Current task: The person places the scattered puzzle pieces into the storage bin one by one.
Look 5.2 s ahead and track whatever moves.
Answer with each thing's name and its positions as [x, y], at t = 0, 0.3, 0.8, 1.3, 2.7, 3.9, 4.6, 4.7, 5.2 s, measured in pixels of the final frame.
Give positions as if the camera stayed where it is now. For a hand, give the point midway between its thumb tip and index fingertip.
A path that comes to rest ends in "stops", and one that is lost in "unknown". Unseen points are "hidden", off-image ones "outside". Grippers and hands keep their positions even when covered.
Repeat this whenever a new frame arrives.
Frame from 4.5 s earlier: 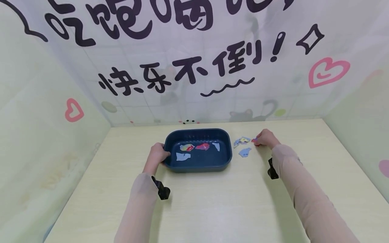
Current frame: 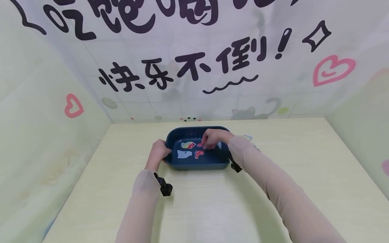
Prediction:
blue and yellow puzzle piece: [247, 138] [247, 138] [247, 138] [247, 138] [242, 140] [249, 134] [244, 126] [242, 126] [229, 129]
right hand: [197, 146] [207, 137] [225, 132] [236, 134] [240, 140] [247, 135] [243, 128] [241, 127] [229, 129]

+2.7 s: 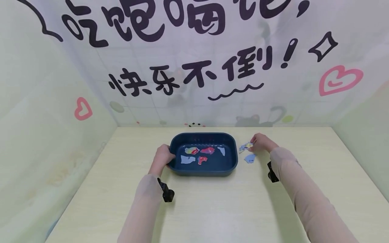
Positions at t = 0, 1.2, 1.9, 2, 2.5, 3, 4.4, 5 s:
blue and yellow puzzle piece: [246, 146] [253, 141] [249, 133] [247, 133] [234, 135] [222, 144] [218, 161] [219, 162]
right hand: [244, 146] [252, 141] [248, 134] [246, 133] [233, 135] [222, 143] [216, 153] [215, 152]

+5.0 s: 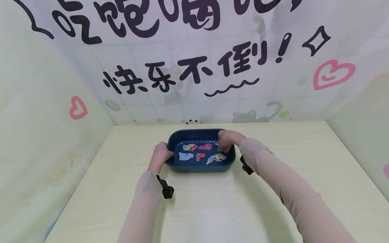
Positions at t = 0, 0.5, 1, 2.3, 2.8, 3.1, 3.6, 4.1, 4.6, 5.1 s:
light blue puzzle piece: [248, 153] [248, 153] [248, 153] [247, 154] [248, 153] [248, 154] [251, 152] [245, 143] [225, 144] [206, 155]
right hand: [212, 149] [216, 142] [230, 140] [241, 153] [243, 155] [242, 156] [247, 154] [240, 146] [221, 146] [203, 153]

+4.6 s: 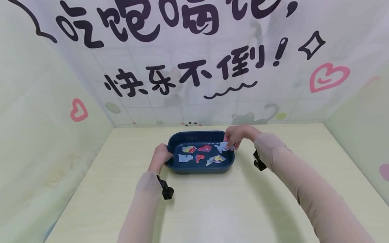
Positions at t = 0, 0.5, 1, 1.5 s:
light blue puzzle piece: [224, 146] [205, 156] [196, 163] [192, 165]
right hand: [220, 148] [202, 155] [193, 161] unknown

